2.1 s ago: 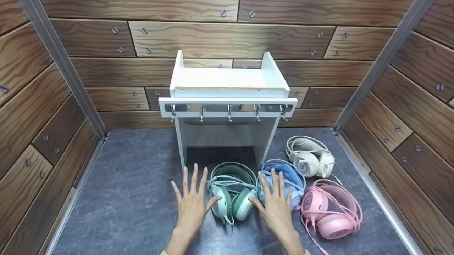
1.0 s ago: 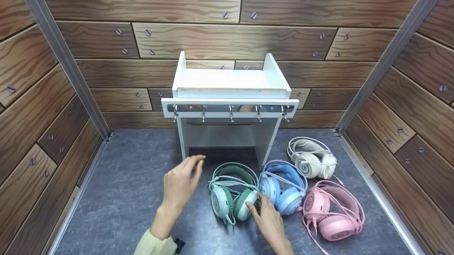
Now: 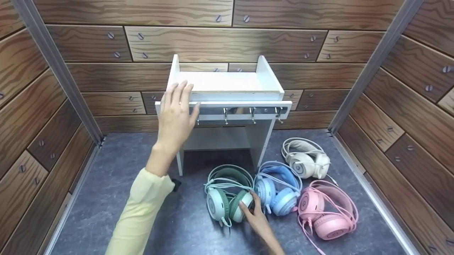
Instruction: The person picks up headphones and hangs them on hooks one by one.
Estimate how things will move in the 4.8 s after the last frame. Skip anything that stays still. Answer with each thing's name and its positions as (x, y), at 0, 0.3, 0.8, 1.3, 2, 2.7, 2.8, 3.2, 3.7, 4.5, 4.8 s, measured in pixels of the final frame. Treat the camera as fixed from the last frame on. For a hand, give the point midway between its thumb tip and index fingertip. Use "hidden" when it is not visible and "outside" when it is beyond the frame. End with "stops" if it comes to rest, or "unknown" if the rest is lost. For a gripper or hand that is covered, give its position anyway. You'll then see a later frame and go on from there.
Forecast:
green headphones: (230, 194) (230, 194) (229, 193) (227, 192) (227, 189) (227, 183) (228, 182) (231, 179) (235, 177) (260, 169) (269, 167)
right hand: (251, 198) (251, 197) (249, 196) (246, 198) (247, 199) (249, 198) (249, 198) (254, 197) (257, 196) (280, 191) (288, 191)

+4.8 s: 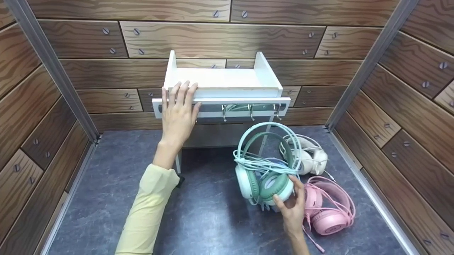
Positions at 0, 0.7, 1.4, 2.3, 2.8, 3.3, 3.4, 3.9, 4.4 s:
green headphones: (267, 164) (275, 162) (277, 156) (277, 152) (276, 151) (275, 151) (274, 151) (273, 146) (273, 146)
right hand: (287, 188) (294, 187) (296, 182) (299, 171) (299, 168) (297, 168) (296, 169) (297, 172) (299, 182)

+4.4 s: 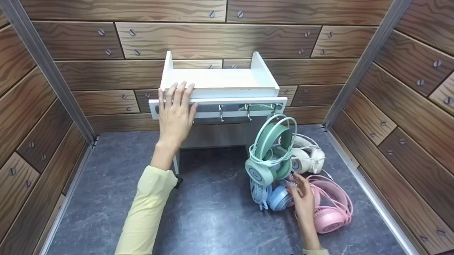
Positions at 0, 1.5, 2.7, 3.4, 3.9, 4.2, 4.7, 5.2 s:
blue headphones: (270, 190) (269, 194) (263, 200) (261, 199) (259, 204) (258, 206) (259, 207) (256, 209)
right hand: (297, 181) (279, 203) (288, 198) (286, 187) stops

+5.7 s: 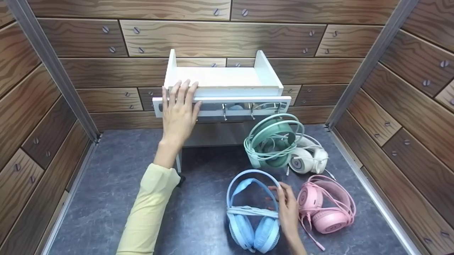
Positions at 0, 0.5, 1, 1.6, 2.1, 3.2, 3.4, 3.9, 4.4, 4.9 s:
blue headphones: (253, 210) (250, 206) (248, 199) (250, 186) (252, 176) (250, 153) (248, 150) stops
right hand: (281, 187) (278, 182) (278, 177) (283, 164) (286, 155) (282, 138) (280, 139) (280, 142) (283, 146) (291, 159)

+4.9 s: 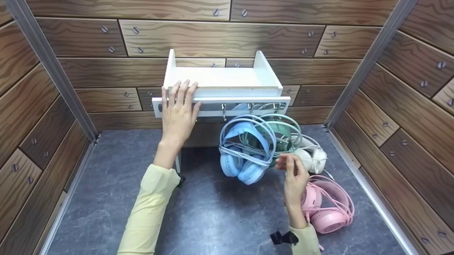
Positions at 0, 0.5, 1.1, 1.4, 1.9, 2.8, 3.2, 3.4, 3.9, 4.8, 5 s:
pink headphones: (326, 205) (326, 205) (326, 205) (326, 205) (323, 204) (310, 206) (300, 204) (295, 204) (282, 203) stops
right hand: (291, 159) (309, 165) (338, 187) (338, 201) (337, 205) (324, 204) (313, 203) (308, 201) (294, 200) (312, 191) (310, 190)

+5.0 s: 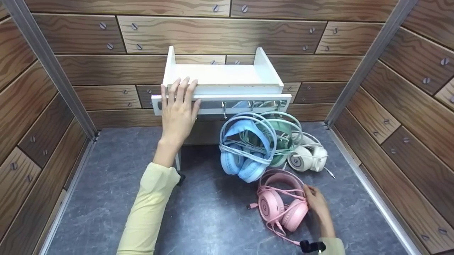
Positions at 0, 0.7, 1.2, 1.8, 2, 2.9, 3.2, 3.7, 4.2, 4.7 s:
pink headphones: (282, 201) (281, 202) (283, 204) (287, 208) (287, 208) (291, 208) (286, 208) (266, 206) (247, 200) (238, 192)
right hand: (310, 188) (310, 185) (315, 187) (322, 192) (321, 192) (328, 191) (324, 190) (303, 184) (281, 176) (274, 169)

